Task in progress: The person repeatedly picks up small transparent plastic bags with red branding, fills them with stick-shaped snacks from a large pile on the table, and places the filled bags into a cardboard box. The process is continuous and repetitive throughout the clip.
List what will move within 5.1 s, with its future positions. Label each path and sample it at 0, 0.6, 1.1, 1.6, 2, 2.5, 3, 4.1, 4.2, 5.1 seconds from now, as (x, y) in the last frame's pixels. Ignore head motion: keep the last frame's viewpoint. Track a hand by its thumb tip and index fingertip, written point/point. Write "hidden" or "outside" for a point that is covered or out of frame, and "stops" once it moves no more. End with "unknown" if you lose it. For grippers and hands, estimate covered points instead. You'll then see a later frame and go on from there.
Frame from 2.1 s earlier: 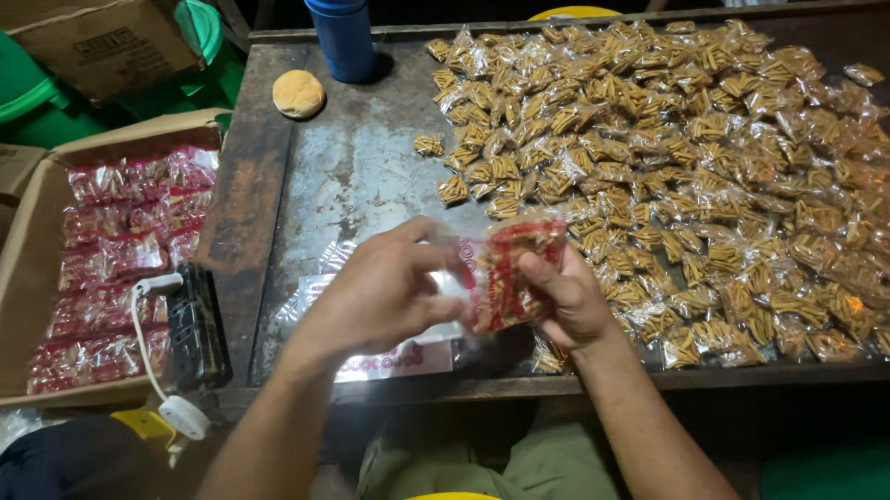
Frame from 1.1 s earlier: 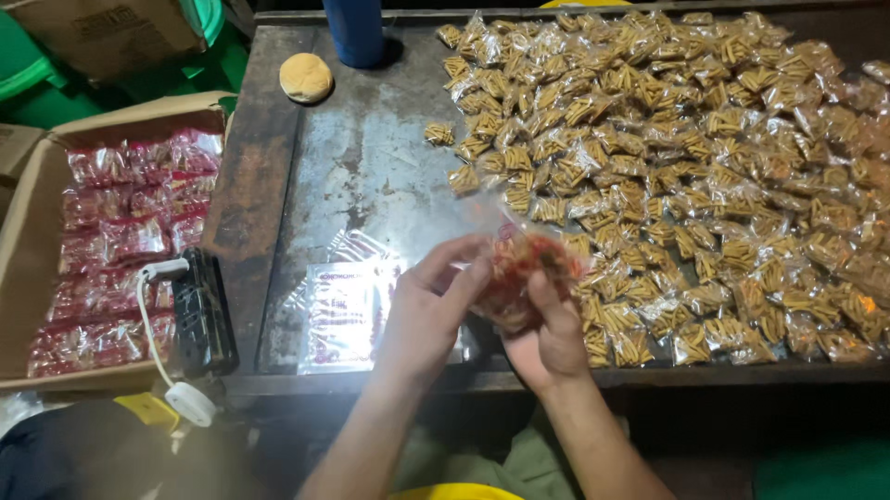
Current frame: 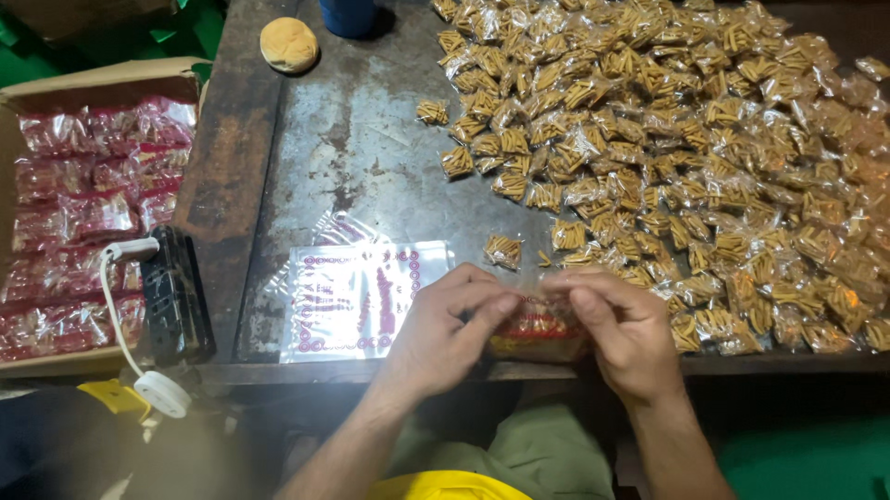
filled red-printed snack bag: (537, 325) (551, 328) (541, 336) (556, 333) (544, 334) (562, 355) (509, 224) (306, 97) stops
clear red-printed plastic bag: (362, 301) (362, 301) (362, 301) (362, 301) (362, 301) (362, 301) (362, 301) (362, 301) (362, 301) (370, 282)
left hand: (512, 297)/(522, 302) (517, 298)/(531, 295) (529, 328)/(538, 299) (525, 315)/(534, 314) (501, 292)/(507, 260) (502, 314)/(520, 277) (326, 296)/(326, 273) (343, 298)/(346, 287) (342, 301)/(343, 286) (328, 297)/(322, 285)
right hand: (574, 287)/(551, 281) (630, 269)/(598, 243) (554, 322)/(549, 310) (592, 309)/(546, 315) (578, 305)/(558, 281) (588, 426)/(570, 328) (516, 225)/(528, 201) (274, 147)/(270, 123) (327, 222)/(342, 205) (425, 215)/(422, 222)

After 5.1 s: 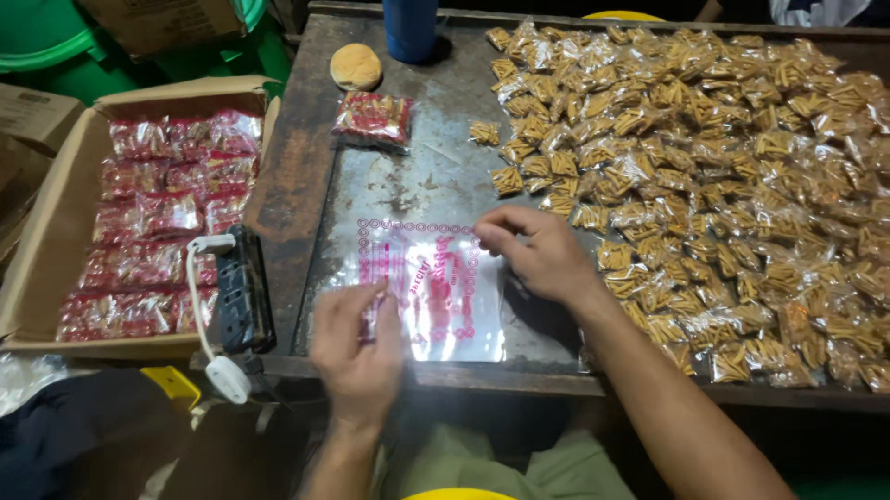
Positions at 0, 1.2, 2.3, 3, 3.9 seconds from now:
clear red-printed plastic bag: (428, 289) (528, 191) (565, 170) (678, 115) (656, 130)
left hand: (389, 301)/(385, 289) (541, 157)/(545, 148) (539, 179)/(553, 128) (570, 127)/(534, 90) (522, 198)/(518, 189)
right hand: (481, 230)/(476, 236) (548, 177)/(541, 181) (603, 163)/(595, 170) (737, 109)/(715, 134) (700, 116)/(684, 147)

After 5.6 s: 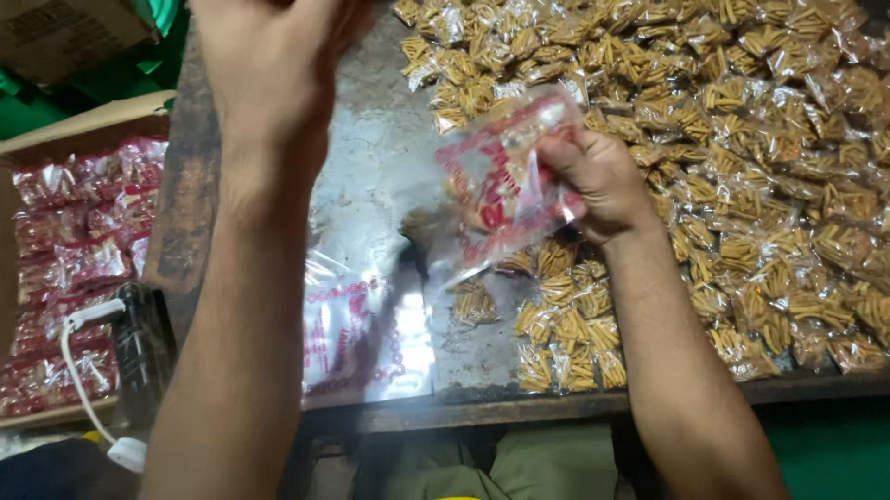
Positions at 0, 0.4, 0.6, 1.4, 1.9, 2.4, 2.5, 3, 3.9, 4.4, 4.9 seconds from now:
clear red-printed plastic bag: (508, 183) (553, 136) (549, 137) (546, 140) (539, 143) stops
bunch of small snack stick packets: (421, 225) (418, 223) (429, 227) (401, 218) (399, 220) (443, 221) (445, 218) hidden hidden (435, 229) hidden
left hand: outside/(325, 27) (432, 234)/(419, 217) (432, 256)/(420, 228) (405, 237)/(409, 204) (396, 236)/(402, 204) (449, 233)/(461, 197) (446, 238)/(460, 206) (449, 254)/(457, 232) (455, 266)/(445, 250) (435, 235)/(436, 222) (469, 182)/(469, 170)
right hand: (542, 144)/(540, 153) (603, 105)/(589, 137) (600, 108)/(583, 140) (597, 112)/(577, 141) (588, 115)/(572, 143) stops

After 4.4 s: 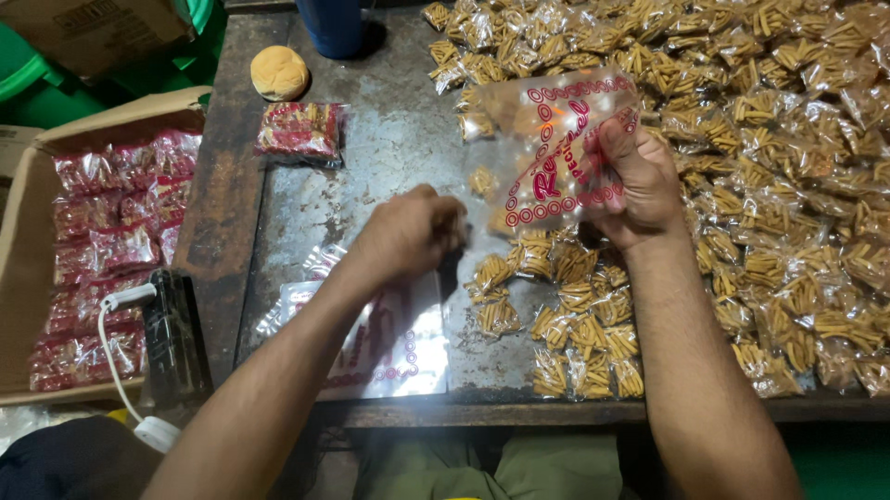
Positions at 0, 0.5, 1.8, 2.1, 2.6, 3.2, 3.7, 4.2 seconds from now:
clear red-printed plastic bag: (556, 147) (562, 147) (571, 148) (566, 155) (548, 181) (521, 185) (477, 161) (466, 192)
bunch of small snack stick packets: (456, 229) hidden (426, 212) (412, 183) (430, 198) (494, 210) (459, 218) (446, 227)
left hand: (455, 236)/(457, 223) (490, 185)/(491, 174) (428, 232)/(423, 212) (423, 219)/(410, 172) (449, 243)/(434, 151) (485, 245)/(484, 180) (458, 223)/(450, 171) (447, 225)/(452, 201)
right hand: (608, 124)/(594, 148) (615, 123)/(599, 147) (611, 124)/(597, 150) (614, 125)/(600, 155) (593, 154)/(546, 129) (555, 163)/(558, 171) (430, 253)/(443, 206) (409, 277)/(407, 268)

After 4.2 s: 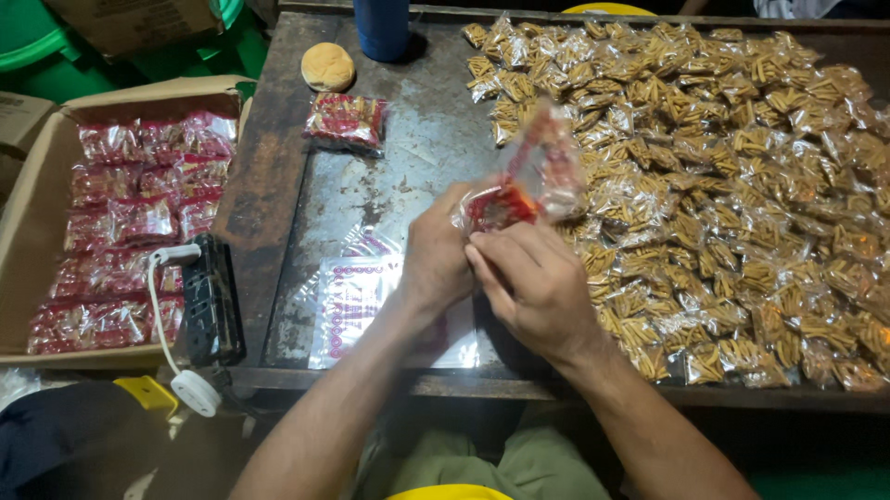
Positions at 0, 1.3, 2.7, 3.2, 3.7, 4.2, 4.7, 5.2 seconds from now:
clear red-printed plastic bag: (526, 178) (530, 267) (521, 294) (521, 292) (529, 296) (537, 291) (538, 285) (542, 275)
bunch of small snack stick packets: (503, 208) (550, 271) (547, 295) (539, 296) (543, 296) (563, 292) (565, 283) (561, 277)
left hand: (504, 207)/(504, 189) (544, 295)/(539, 253) (538, 322)/(534, 278) (547, 323)/(531, 301) (553, 334)/(539, 312) (557, 316)/(561, 285) (547, 296)/(559, 279) (558, 298)/(556, 278)
right hand: (469, 249)/(468, 241) (568, 276)/(537, 239) (565, 335)/(528, 242) (555, 278)/(520, 237) (550, 278)/(539, 261) (590, 270)/(546, 268) (579, 276)/(545, 263) (574, 258)/(547, 251)

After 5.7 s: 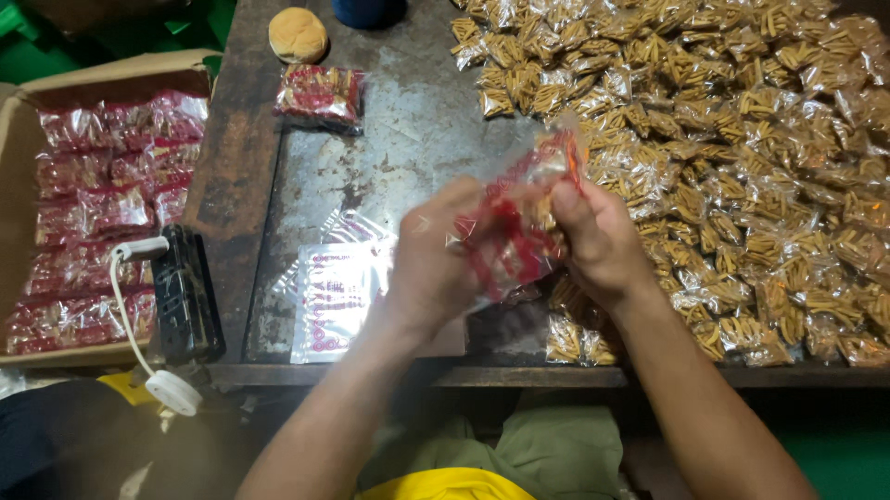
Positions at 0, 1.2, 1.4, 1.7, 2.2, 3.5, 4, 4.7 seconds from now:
clear red-printed plastic bag: (521, 215) (633, 123) (630, 122) (634, 121) (622, 127) (619, 134) (607, 144) (607, 148)
bunch of small snack stick packets: (545, 215) (647, 151) (642, 148) (648, 149) (635, 148) (640, 149) (629, 155) (620, 160)
bunch of small snack stick packets: hidden (483, 201) (484, 215) (464, 184) (496, 166) (517, 198) (501, 214) (486, 181)
left hand: (523, 234)/(512, 229) (470, 212)/(482, 193) (481, 220)/(482, 212) (473, 193)/(474, 189) (479, 189)/(508, 174) (520, 221)/(524, 185) (499, 224)/(507, 199) (493, 185)/(482, 172)
right hand: (556, 184)/(525, 202) (699, 105)/(636, 78) (691, 105)/(636, 95) (700, 105)/(630, 70) (681, 108)/(619, 94) (690, 82)/(618, 101) (681, 85)/(605, 101) (667, 101)/(597, 123)

